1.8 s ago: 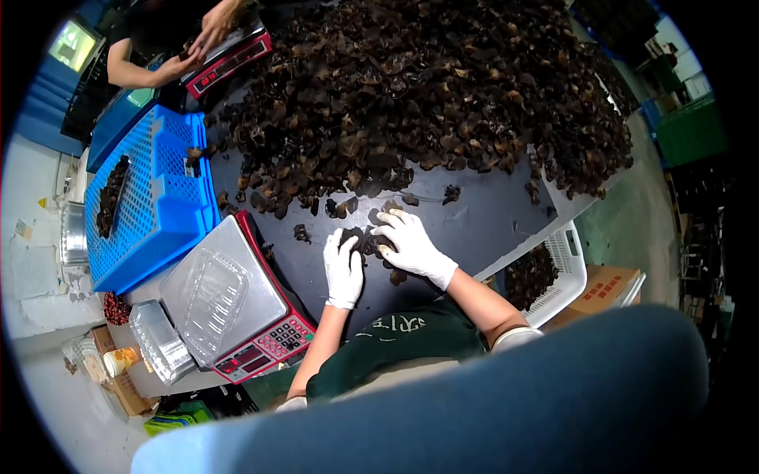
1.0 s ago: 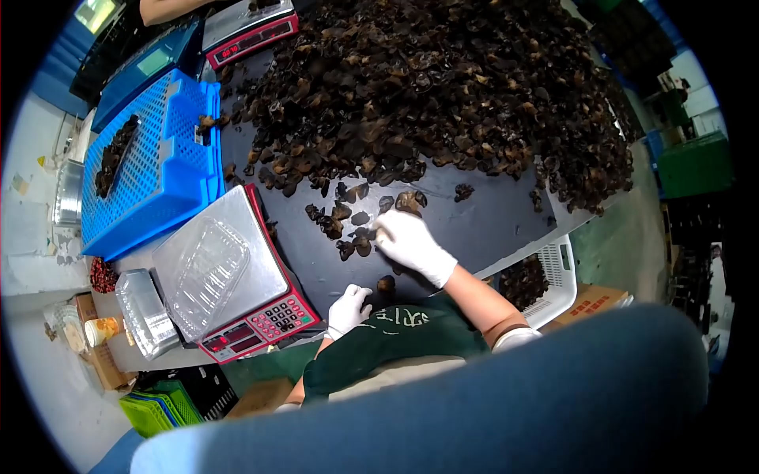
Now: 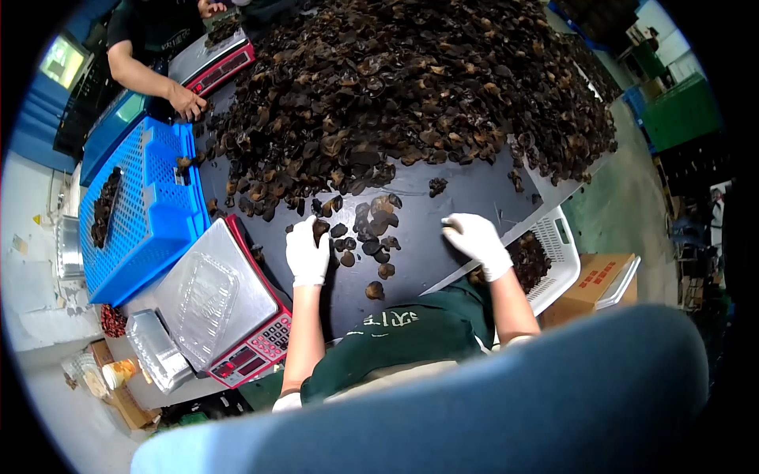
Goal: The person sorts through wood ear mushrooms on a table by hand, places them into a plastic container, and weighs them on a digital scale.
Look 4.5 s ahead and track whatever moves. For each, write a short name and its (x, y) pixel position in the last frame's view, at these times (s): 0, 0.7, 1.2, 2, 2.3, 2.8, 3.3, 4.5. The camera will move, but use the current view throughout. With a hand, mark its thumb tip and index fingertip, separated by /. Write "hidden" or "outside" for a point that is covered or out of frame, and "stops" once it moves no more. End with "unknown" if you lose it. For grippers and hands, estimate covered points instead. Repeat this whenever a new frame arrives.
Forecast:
handful of wood ear mushrooms: (362, 235) (377, 230) (365, 229) (360, 240) (356, 243) (345, 249) (361, 240) (362, 250)
left hand: (323, 232)/(316, 220) (366, 211)/(359, 197) (351, 234)/(353, 224) (327, 259)/(318, 242) (316, 248)/(294, 232) (309, 244)/(302, 234) (387, 247)/(388, 225) (360, 258)/(348, 234)
right hand: (446, 229)/(448, 224) (410, 227)/(410, 219) (371, 244)/(364, 232) (403, 233)/(401, 220) (377, 214)/(380, 188) (363, 254)/(354, 236) (399, 236)/(399, 212) (376, 278)/(358, 220)

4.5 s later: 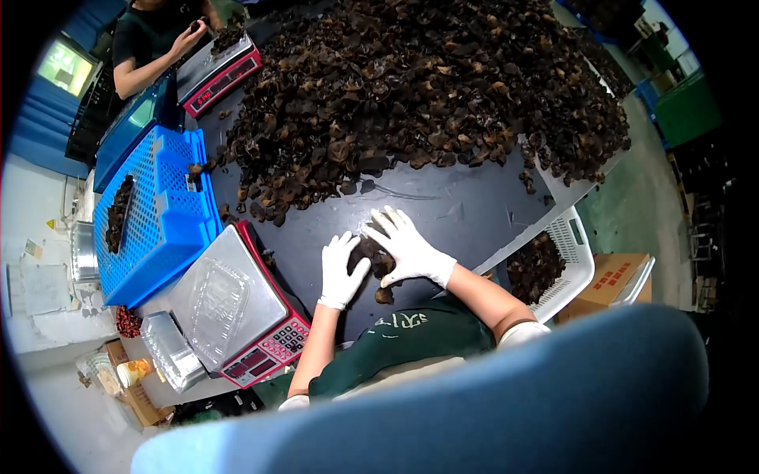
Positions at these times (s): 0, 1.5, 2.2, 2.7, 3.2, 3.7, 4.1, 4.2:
handful of wood ear mushrooms: (371, 255) (379, 239) (226, 299) (231, 304) stops
small clump of wood ear mushrooms: hidden hidden (284, 306) (284, 306) (314, 290) (356, 262) (341, 192) (341, 191)
left hand: (369, 263)/(357, 239) (248, 282)/(242, 277) (214, 312)/(205, 302) (200, 341)/(195, 329) (368, 301)/(362, 282) (336, 265)/(334, 258) (369, 266)/(367, 259) (362, 258)/(362, 253)
right hand: (384, 284)/(366, 226) (375, 224)/(366, 227) (238, 312)/(216, 288) (340, 220)/(334, 205) (390, 297)/(378, 257) (389, 256)/(393, 256) (362, 196)/(361, 180) (359, 197)/(359, 184)

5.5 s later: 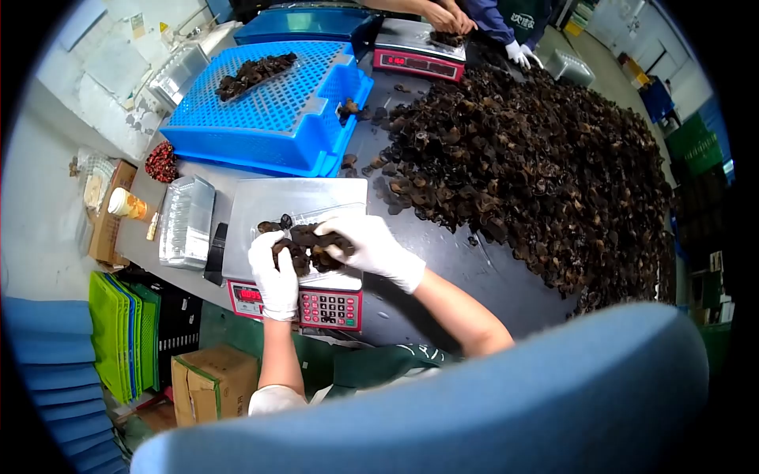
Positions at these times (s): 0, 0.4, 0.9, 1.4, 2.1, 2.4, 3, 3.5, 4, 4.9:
small clump of wood ear mushrooms: hidden hidden hidden hidden (472, 238) (475, 270) (472, 244) (410, 288) (300, 247) hidden
left hand: (280, 251)/(279, 234) (271, 257)/(262, 231) (206, 266)/(198, 248) (342, 285)/(349, 268) (425, 314)/(431, 288) (429, 298)/(433, 278) (421, 305)/(425, 291) (400, 291)/(405, 277) (281, 265)/(264, 237) (232, 268)/(226, 251)
right hand: (331, 249)/(323, 231) (324, 260)/(313, 216) (380, 302)/(389, 269) (529, 358)/(551, 357) (473, 246)/(477, 230) (472, 270)/(473, 257) (478, 233)/(477, 226) (415, 280)/(409, 278) (300, 262)/(294, 216) (390, 254)/(389, 233)

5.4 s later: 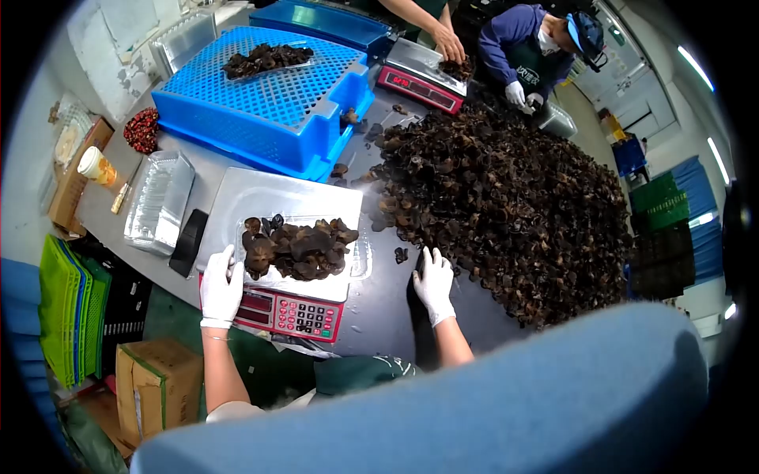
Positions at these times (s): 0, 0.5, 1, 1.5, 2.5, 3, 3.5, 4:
clear plastic container: (301, 248) (301, 248) (301, 248) (301, 248) (301, 248) (294, 216) (278, 125) (287, 85)
handful of wood ear mushrooms: (298, 249) (298, 249) (298, 249) (298, 249) (298, 249) (293, 216) (278, 122) (287, 84)
few wood ear mushroom pieces: (402, 255) (406, 254) (356, 264) (356, 264) hidden hidden hidden hidden
left hand: (238, 266)/(232, 248) (238, 266)/(233, 249) (230, 269)/(225, 250) (212, 262)/(208, 244) (225, 260)/(218, 244) (231, 232)/(227, 219) (223, 143)/(219, 136) (186, 157)/(178, 148)
right hand: (418, 272)/(426, 248) (414, 243)/(406, 230) (381, 233)/(376, 220) (386, 268)/(386, 257) (385, 259)/(383, 242) (363, 225)/(355, 207) (339, 136)/(339, 132) (441, 234)/(436, 226)

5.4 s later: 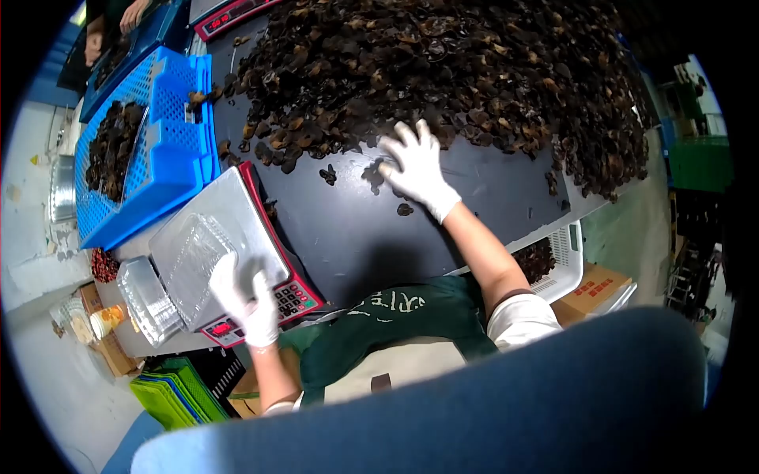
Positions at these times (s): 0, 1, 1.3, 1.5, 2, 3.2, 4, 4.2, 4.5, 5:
handful of wood ear mushrooms: hidden (379, 212) (378, 221) (371, 225) (378, 225) (382, 227) (384, 247) (371, 237) (369, 224) (353, 197)
left hand: (257, 272)/(232, 255) (348, 213)/(331, 187) (358, 215)/(358, 203) (348, 245)/(346, 228) (383, 288)/(381, 273) (328, 222)/(326, 215) (385, 277)/(363, 236) (365, 254)/(355, 225) (337, 249)/(339, 227) (200, 273)/(197, 258)
right hand: (384, 168)/(385, 141) (399, 215)/(394, 181) (374, 217)/(363, 181) (398, 251)/(390, 233) (398, 265)/(395, 260) (427, 212)/(425, 202) (397, 281)/(373, 244) (378, 256)/(362, 233) (371, 220)/(367, 207) (353, 169)/(336, 178)

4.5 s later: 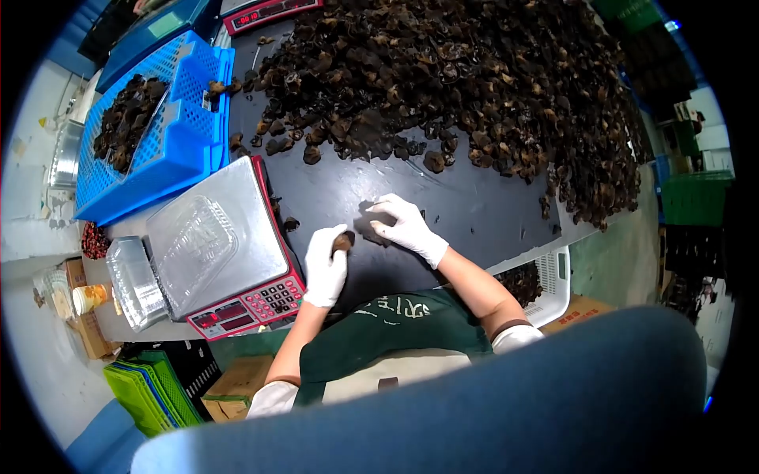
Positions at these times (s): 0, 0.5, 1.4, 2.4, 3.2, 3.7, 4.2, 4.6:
handful of wood ear mushrooms: (371, 228) (362, 197) (213, 258) stops
few wood ear mushroom pieces: hidden (325, 254) (325, 254) (331, 254) (362, 254) (349, 268) (402, 246) (383, 257)
small clump of wood ear mushrooms: hidden hidden hidden hidden hidden (429, 148) (421, 153) (417, 182)
left hand: (338, 248)/(343, 226) (196, 257)/(196, 241) (197, 286)/(183, 252) (336, 284)/(340, 259) (348, 234)/(365, 233) (346, 245)/(353, 250) (404, 252)/(407, 230) (394, 258)/(396, 249)
right hand: (373, 225)/(370, 211) (365, 171)/(346, 178) (286, 184)/(276, 170) (342, 210)/(327, 203) (377, 230)/(377, 221) (423, 153)/(431, 136) (424, 153)/(429, 144) (416, 157)/(406, 161)

